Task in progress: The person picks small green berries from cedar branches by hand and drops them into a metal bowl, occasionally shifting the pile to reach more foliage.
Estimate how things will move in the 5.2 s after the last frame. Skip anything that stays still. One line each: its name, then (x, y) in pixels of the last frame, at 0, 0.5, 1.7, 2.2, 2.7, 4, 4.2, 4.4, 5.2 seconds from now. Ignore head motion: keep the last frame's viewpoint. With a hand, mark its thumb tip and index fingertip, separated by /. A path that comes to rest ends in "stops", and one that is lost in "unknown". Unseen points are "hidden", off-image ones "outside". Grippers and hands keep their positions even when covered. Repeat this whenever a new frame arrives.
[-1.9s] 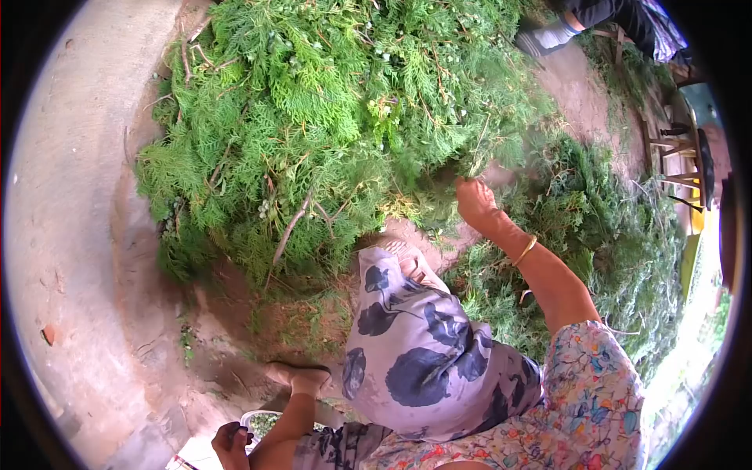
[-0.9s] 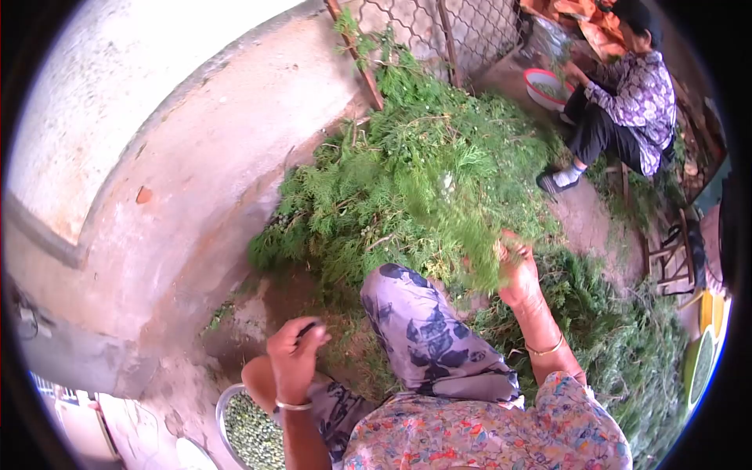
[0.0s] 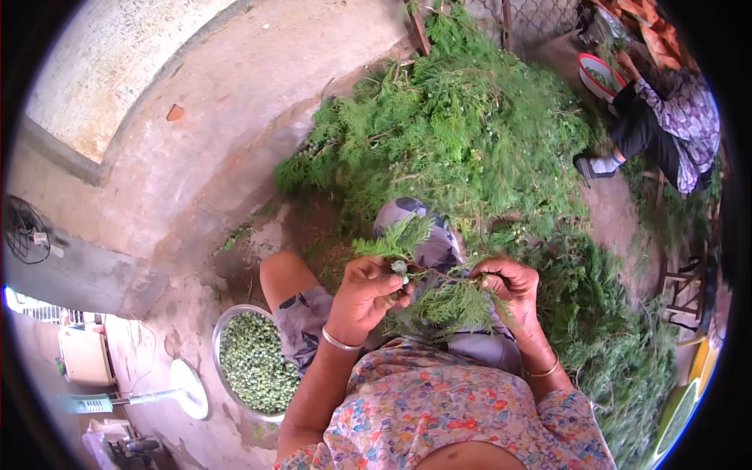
cedar branch with long bare stem: (437, 282) (412, 293) (421, 330) (413, 302) (386, 331) (415, 354) (415, 352) (415, 349) (409, 350)
handful of green berries: hidden hidden (354, 295) (363, 271) hidden (347, 291) hidden hidden hidden
left hand: (394, 280)/(401, 262) (379, 279)/(379, 278) (342, 264)/(364, 276) (363, 251)/(365, 251) (377, 265)/(377, 258) (349, 267)/(351, 272) (383, 264)/(382, 258) (406, 260)/(399, 247) (383, 241)/(383, 251)
right hand: (478, 282)/(476, 275) (457, 292)/(464, 282) (451, 337)/(437, 333) (432, 330)/(439, 289) (382, 260)/(399, 251) (449, 275)/(443, 277) (450, 276)/(445, 278) (448, 278)/(442, 280) (434, 276)/(427, 278)

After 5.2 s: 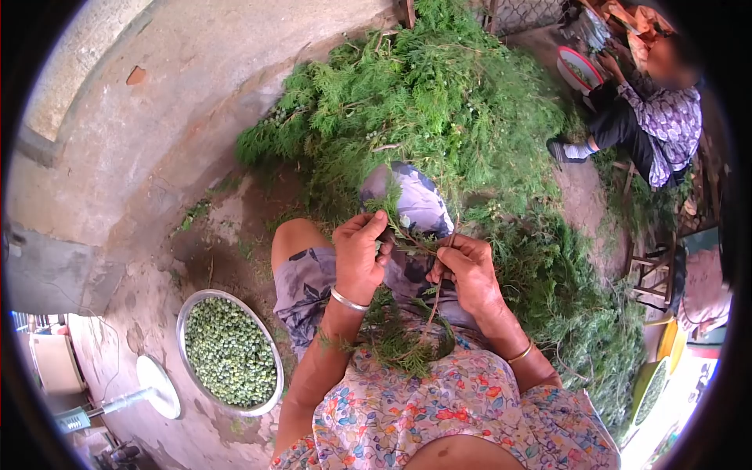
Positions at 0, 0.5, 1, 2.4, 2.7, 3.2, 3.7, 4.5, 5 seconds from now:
cedar branch with long bare stem: (418, 331) (421, 334) (415, 335) (413, 335) (409, 336) (410, 337) (403, 327) (397, 323) (486, 265)
handful of green berries: hidden (291, 235) hidden hidden hidden hidden (262, 291) hidden hidden
left hand: (383, 212)/(382, 223) (283, 212)/(292, 215) (411, 241)/(412, 223) (357, 234)/(348, 229) (352, 257)/(353, 258) (383, 255)/(375, 258) (231, 281)/(250, 274) (216, 356)/(225, 355) (222, 297)/(229, 296)
right hand: (441, 250)/(433, 253) (455, 252)/(448, 255) (445, 252)/(435, 256) (454, 251)/(447, 257) (457, 248)/(454, 250) (450, 259)/(438, 259) (456, 251)/(445, 246) (464, 234)/(452, 234) (584, 226)/(577, 224)

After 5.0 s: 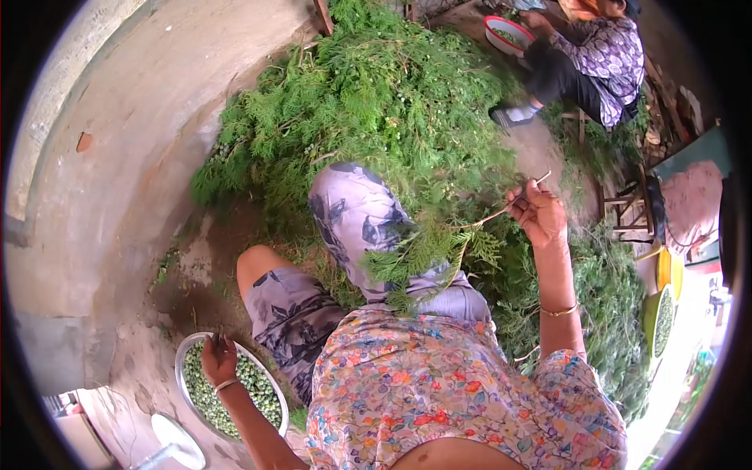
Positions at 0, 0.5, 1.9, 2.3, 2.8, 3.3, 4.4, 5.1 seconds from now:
cedar branch with long bare stem: (441, 244) (485, 223) hidden hidden hidden hidden hidden hidden
feathery cedar branch: hidden hidden hidden (420, 200) (412, 166) (443, 162) (404, 239) (259, 273)
small cedar sprig with berry cluster: hidden hidden hidden (435, 200) (430, 176) (468, 166) (489, 99) (374, 257)
left hand: (206, 336)/(212, 333) (195, 297)/(203, 297) (214, 265)/(212, 272) (215, 267)/(218, 274) (228, 254)/(225, 257) (406, 193)/(396, 163) (377, 217)/(395, 225) (209, 269)/(225, 263)
right hand: (531, 180)/(523, 181) (555, 186)/(548, 179) (456, 200)/(458, 194) (440, 205)/(447, 209) (445, 180)/(447, 187) (501, 174)/(508, 178) (522, 136)/(525, 133) (406, 254)/(411, 248)

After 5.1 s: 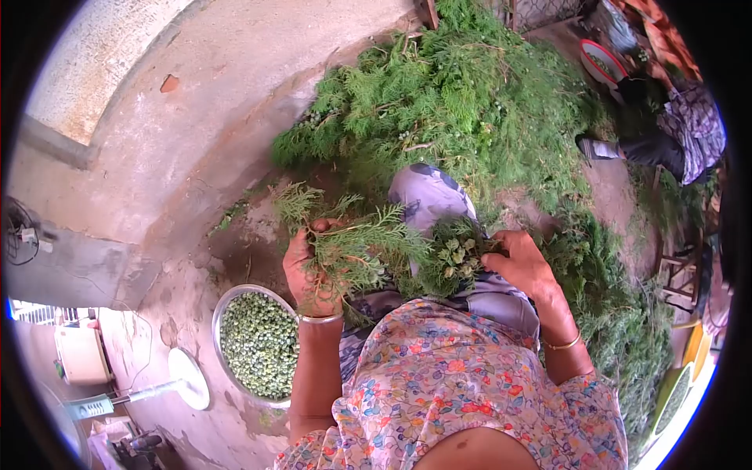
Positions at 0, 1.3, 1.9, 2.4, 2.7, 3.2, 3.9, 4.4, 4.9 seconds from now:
feathery cedar branch: (347, 243) (404, 228) (391, 236) (388, 247) (358, 259) (363, 262) (361, 270) (350, 272) (351, 273)
left hand: (297, 229)/(316, 226) (363, 202)/(382, 205) (359, 218)/(376, 218) (351, 231)/(368, 238) (324, 232)/(341, 239) (333, 246)/(338, 226) (325, 246)/(337, 256) (305, 243)/(317, 253) (314, 240)/(328, 249)
right hand: (486, 259)/(491, 255) (436, 230)/(443, 224) (419, 234)/(428, 226) (436, 223)/(444, 221) (488, 212)/(477, 223) (391, 282)/(386, 276) (408, 288)/(407, 282) (400, 297)/(391, 295) (388, 308)/(383, 306)

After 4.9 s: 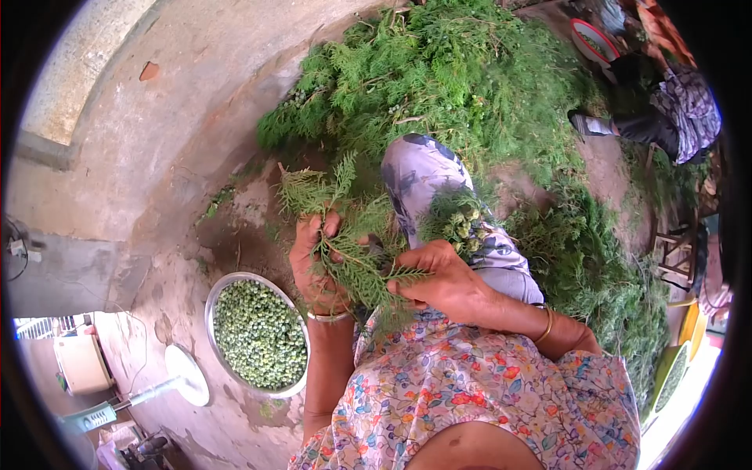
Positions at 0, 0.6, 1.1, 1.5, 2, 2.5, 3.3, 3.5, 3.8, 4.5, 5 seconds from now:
feathery cedar branch: (349, 249) (277, 264) (305, 273) (337, 247) (326, 257) (250, 241) hidden hidden hidden hidden hidden
small cedar sprig with berry cluster: (455, 223) (455, 223) (455, 223) (455, 223) (455, 223) (455, 223) (467, 224) (476, 212) (475, 215) (468, 228) (455, 235)
handful of green berries: hidden (431, 278) (398, 276) (397, 297) (394, 293) (419, 266) hidden hidden hidden hidden hidden
left hand: (306, 215)/(322, 225) (215, 276)/(240, 290) (242, 259)/(275, 288) (345, 252)/(330, 210) (331, 232)/(337, 220) (227, 222)/(237, 220) (442, 233)/(434, 218) (485, 229)/(479, 200) (481, 228)/(478, 203) (472, 231)/(470, 216) (390, 192)/(399, 187)
right hand: (392, 286)/(386, 284) (427, 263)/(415, 269) (384, 243)/(366, 252) (378, 277)/(374, 300) (379, 271)/(378, 295) (427, 235)/(394, 259) (509, 220)/(503, 235) (513, 216)/(506, 222) (497, 231)/(495, 237) (484, 237)/(483, 247) (484, 237)/(484, 247)

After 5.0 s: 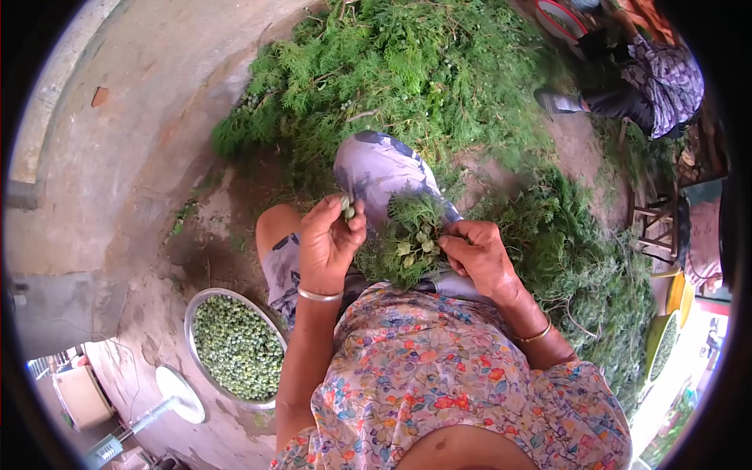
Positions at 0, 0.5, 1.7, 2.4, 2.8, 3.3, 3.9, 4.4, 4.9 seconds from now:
small cedar sprig with berry cluster: (411, 241) (412, 226) (413, 243) (413, 243) (411, 240) (409, 235) (409, 236) (412, 232) (411, 226)
handful of green berries: (348, 209) hidden hidden hidden (338, 263) hidden hidden hidden hidden
left hand: (336, 204)/(345, 197) (415, 253)/(404, 241) (393, 253)/(387, 252) (397, 257)/(397, 260) (325, 251)/(345, 245) (410, 265)/(395, 258) (386, 272)/(398, 263) (432, 267)/(424, 252) (435, 256)/(426, 240)

